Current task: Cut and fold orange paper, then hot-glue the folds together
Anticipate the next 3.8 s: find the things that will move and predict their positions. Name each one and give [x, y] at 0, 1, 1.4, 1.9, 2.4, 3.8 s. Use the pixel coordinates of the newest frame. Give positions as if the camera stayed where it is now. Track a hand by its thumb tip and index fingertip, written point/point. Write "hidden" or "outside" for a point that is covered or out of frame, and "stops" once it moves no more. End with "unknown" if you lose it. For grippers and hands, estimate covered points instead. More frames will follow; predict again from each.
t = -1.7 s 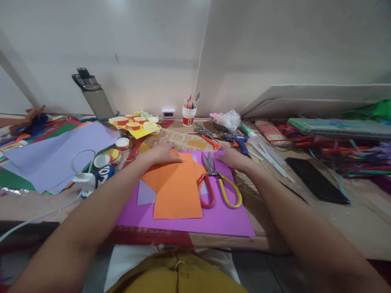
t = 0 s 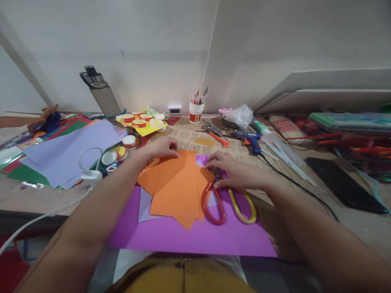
small folded orange paper: [177, 185] [185, 160] [191, 155] [185, 140] [184, 139] [166, 107]
red and yellow scissors: [224, 192] [232, 190] [236, 189] [236, 189] [230, 182] [204, 180]
left hand: [176, 155]/[175, 154] [179, 135]/[173, 135] [175, 124]/[179, 129] [177, 134]/[177, 129] [175, 133]/[175, 130] [152, 104]/[152, 99]

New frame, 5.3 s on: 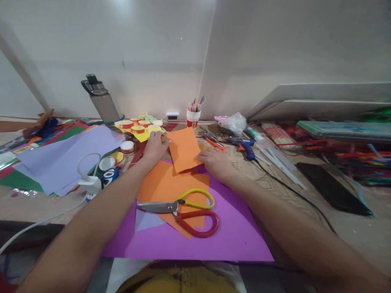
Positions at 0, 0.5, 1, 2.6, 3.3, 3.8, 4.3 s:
blue hot glue gun: [246, 146] [246, 146] [246, 146] [242, 143] [253, 134] [256, 122] [232, 129]
left hand: [171, 142]/[168, 137] [182, 152]/[180, 157] [182, 149]/[175, 158] [178, 152]/[176, 152] [177, 148]/[175, 148] [177, 149]/[175, 150] [177, 145]/[177, 145]
right hand: [203, 161]/[196, 160] [201, 166]/[198, 167] [199, 163]/[198, 164] [238, 149]/[239, 146] [244, 142]/[248, 138] [248, 131]/[249, 124] [226, 141]/[226, 136]

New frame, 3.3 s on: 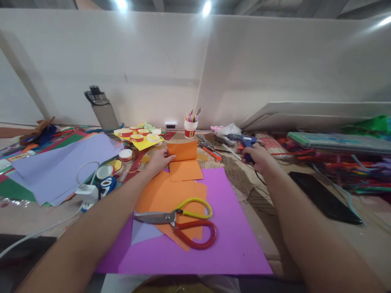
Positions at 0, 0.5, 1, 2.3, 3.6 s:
blue hot glue gun: [247, 145] [250, 134] [227, 140] [204, 153] [205, 145]
right hand: [239, 151]/[243, 148] [243, 142]/[244, 135] [222, 151]/[222, 146] [205, 162]/[205, 158] [201, 152]/[204, 150]

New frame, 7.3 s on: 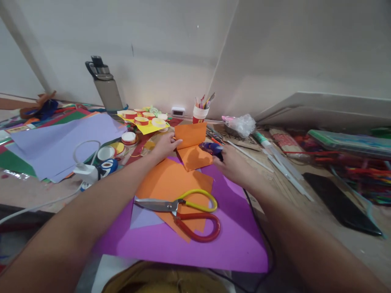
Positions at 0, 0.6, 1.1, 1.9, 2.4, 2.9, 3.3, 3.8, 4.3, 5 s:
blue hot glue gun: hidden [215, 144] [208, 144] [196, 145] [200, 145] [209, 142] [203, 144] [196, 145] [199, 147] [204, 148]

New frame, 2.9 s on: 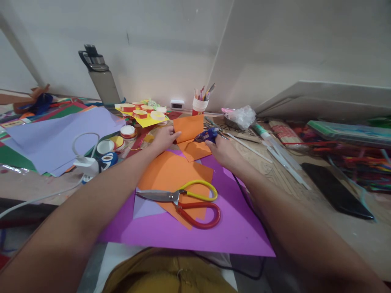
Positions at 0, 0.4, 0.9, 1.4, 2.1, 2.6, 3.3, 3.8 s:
blue hot glue gun: [209, 134] [203, 136] [196, 138] [198, 139] [204, 140] [206, 137] [215, 135] [216, 134]
right hand: [207, 141]/[206, 140] [203, 141]/[203, 138] [196, 143]/[195, 142] [199, 145]/[198, 145] [204, 144]/[203, 145] [207, 142]/[207, 143] [214, 140]/[215, 142] [216, 139]/[216, 140]

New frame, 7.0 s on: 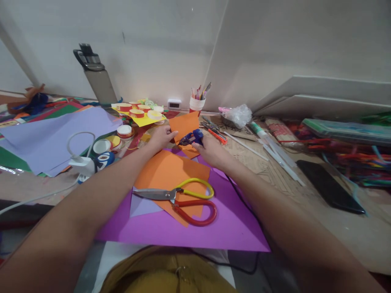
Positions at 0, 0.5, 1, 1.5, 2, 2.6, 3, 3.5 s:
blue hot glue gun: [194, 138] [213, 135] [210, 134] [212, 133] [212, 133] [201, 139] [206, 141] [204, 141]
right hand: [194, 143]/[194, 143] [213, 140]/[214, 143] [208, 139]/[211, 141] [211, 139]/[212, 141] [210, 139]/[211, 141] [201, 144]/[201, 144] [205, 146]/[206, 148] [204, 146]/[204, 147]

